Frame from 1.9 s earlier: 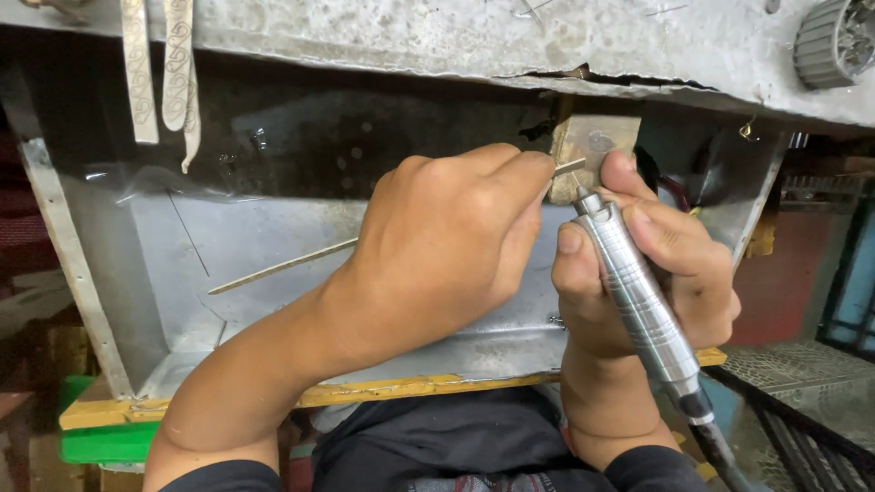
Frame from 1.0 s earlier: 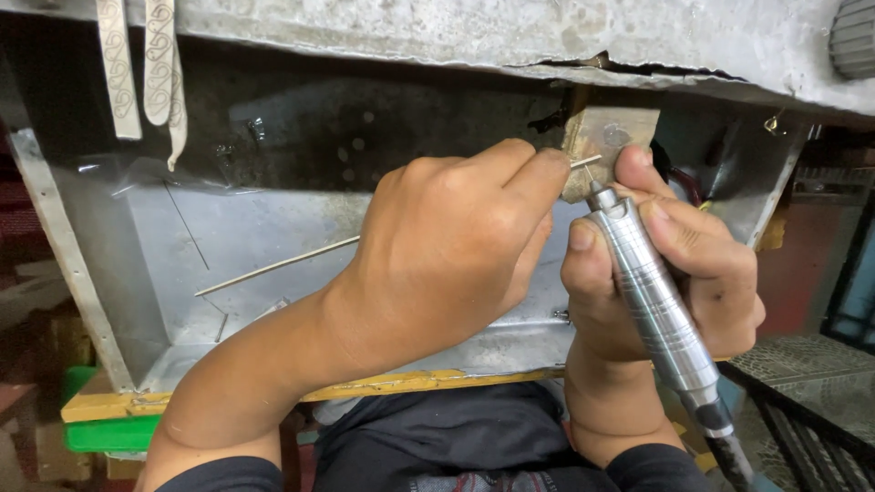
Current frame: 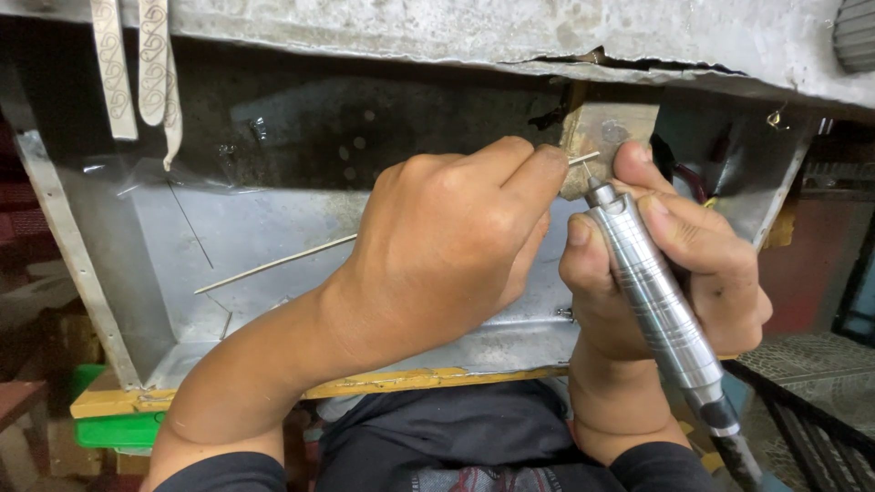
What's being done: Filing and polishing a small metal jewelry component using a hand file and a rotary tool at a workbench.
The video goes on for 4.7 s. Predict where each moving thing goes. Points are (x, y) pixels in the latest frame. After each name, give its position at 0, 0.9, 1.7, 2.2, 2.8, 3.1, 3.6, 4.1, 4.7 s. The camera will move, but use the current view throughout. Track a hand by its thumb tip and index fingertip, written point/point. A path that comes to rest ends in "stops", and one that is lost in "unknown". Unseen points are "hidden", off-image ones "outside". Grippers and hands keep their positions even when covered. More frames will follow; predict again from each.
right hand: (579, 226)/(652, 217) (583, 221)/(651, 219) (579, 232)/(648, 217) (578, 225)/(649, 218) (579, 207)/(649, 217) (582, 217)/(656, 216) (595, 193)/(652, 220) (580, 205)/(651, 217) (581, 206)/(649, 219)

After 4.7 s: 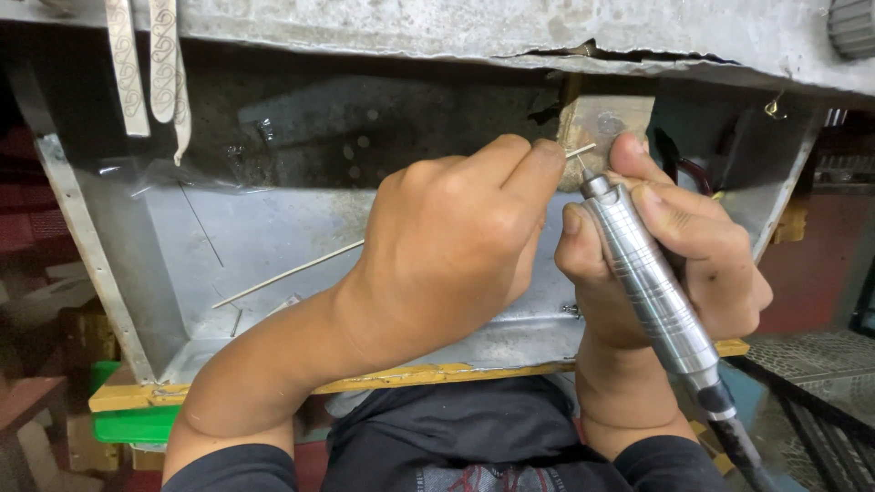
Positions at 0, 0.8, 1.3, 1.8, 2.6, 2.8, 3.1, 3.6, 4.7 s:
left hand: (523, 193)/(523, 195) (525, 189)/(533, 184) (523, 185)/(526, 194) (525, 201)/(528, 195) (515, 201)/(530, 189) (518, 199)/(530, 193) (522, 202)/(535, 186) (522, 199)/(539, 177) (526, 189)/(549, 170)
right hand: (577, 198)/(645, 209) (576, 210)/(652, 205) (576, 215)/(645, 209) (570, 218)/(643, 210) (568, 211)/(641, 211) (568, 200)/(642, 213) (565, 221)/(644, 211) (565, 213)/(641, 210) (569, 222)/(647, 212)

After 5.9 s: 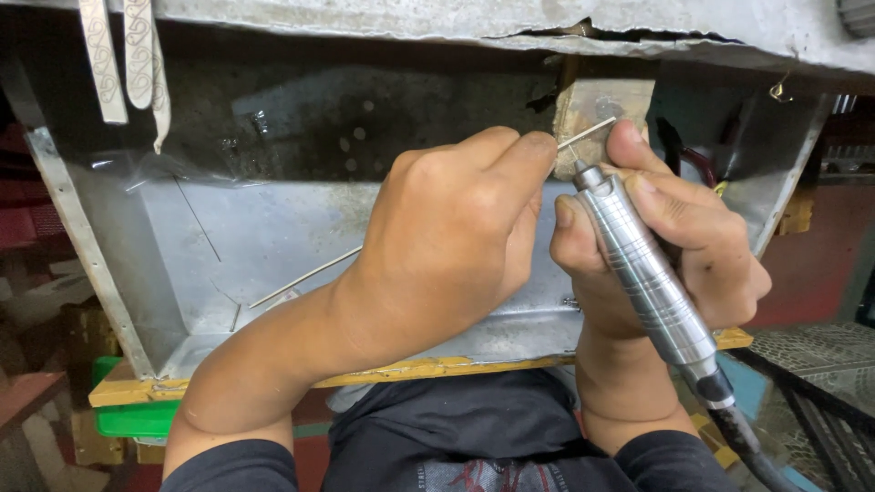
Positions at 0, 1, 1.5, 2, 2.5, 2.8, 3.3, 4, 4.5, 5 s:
long thin silver metal strip: (346, 256) (348, 257) (343, 257) (348, 256) (350, 256) (345, 258) (325, 258) (343, 260) stops
left hand: (513, 189)/(514, 194) (514, 191)/(516, 194) (515, 181)/(509, 197) (514, 191)/(519, 191) (514, 192)/(521, 190) (516, 187)/(521, 189) (530, 164)/(504, 203) (512, 184)/(507, 204) (507, 185)/(509, 202) (506, 188)/(513, 195)
right hand: (561, 213)/(644, 199) (559, 197)/(640, 200) (558, 212)/(642, 201) (557, 206)/(640, 202) (559, 198)/(641, 201) (565, 193)/(642, 201) (564, 207)/(643, 201) (561, 221)/(644, 203) stops

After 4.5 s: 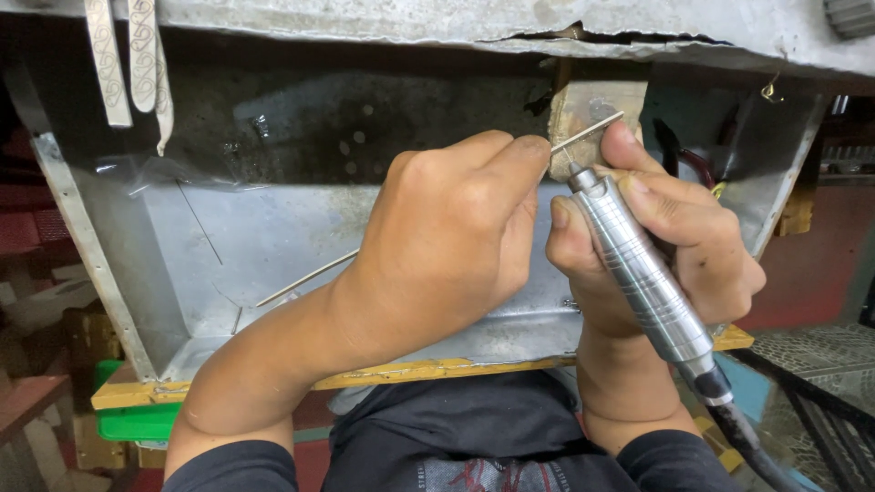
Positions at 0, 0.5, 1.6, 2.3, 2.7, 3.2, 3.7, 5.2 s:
left hand: (503, 185)/(505, 202) (503, 189)/(509, 196) (503, 188)/(508, 201) (512, 199)/(518, 191) (511, 199)/(518, 191) (526, 169)/(506, 199) (516, 175)/(501, 205) (504, 194)/(515, 195)
right hand: (557, 220)/(640, 203) (552, 218)/(637, 203) (555, 216)/(638, 204) (551, 191)/(632, 201) (557, 187)/(633, 201) (558, 205)/(639, 201) (556, 211)/(639, 204) (550, 197)/(632, 203)

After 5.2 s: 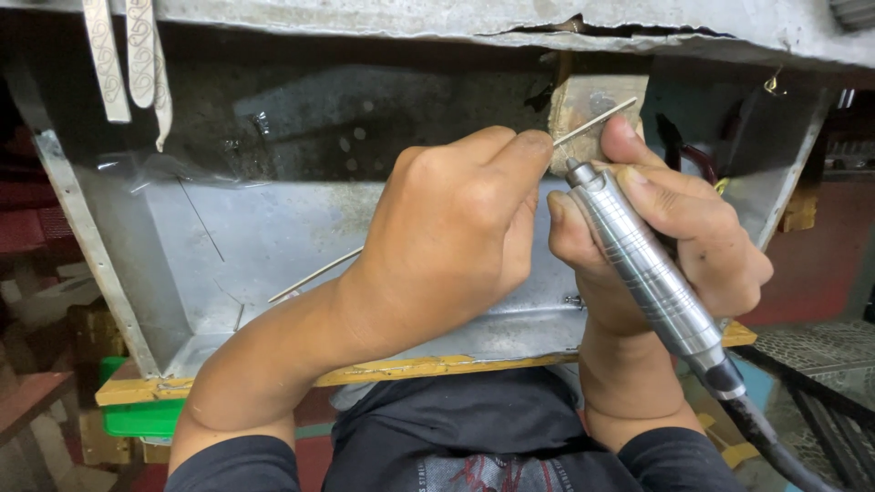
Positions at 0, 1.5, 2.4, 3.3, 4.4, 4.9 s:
left hand: (504, 189)/(515, 190) (506, 190)/(526, 173) (517, 170)/(502, 199) (515, 189)/(518, 190) (515, 173)/(501, 197) (509, 181)/(508, 193)
right hand: (550, 192)/(633, 198) (554, 187)/(634, 195) (563, 193)/(638, 195) (557, 196)/(642, 199) (554, 213)/(633, 198) (555, 209)/(635, 198)

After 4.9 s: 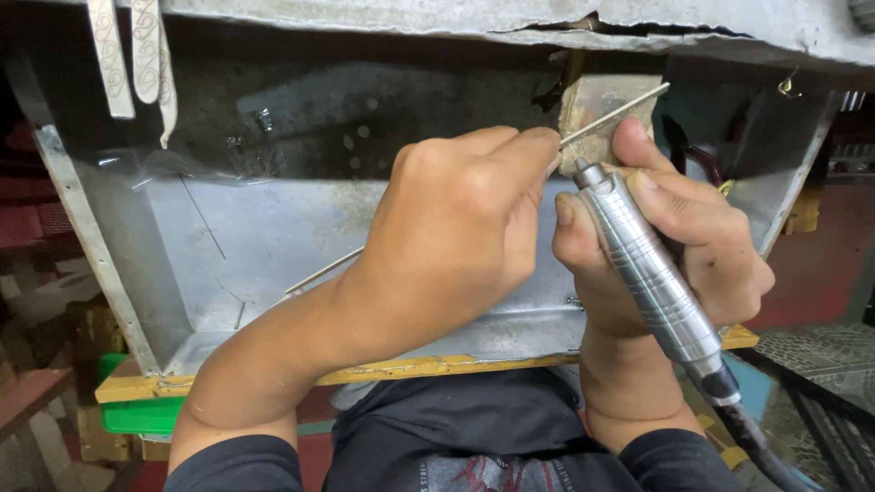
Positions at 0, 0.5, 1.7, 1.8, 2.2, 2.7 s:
left hand: (518, 182)/(516, 195) (512, 191)/(523, 190) (537, 163)/(508, 196) (532, 165)/(508, 197) (512, 182)/(511, 196) (510, 182)/(523, 186)

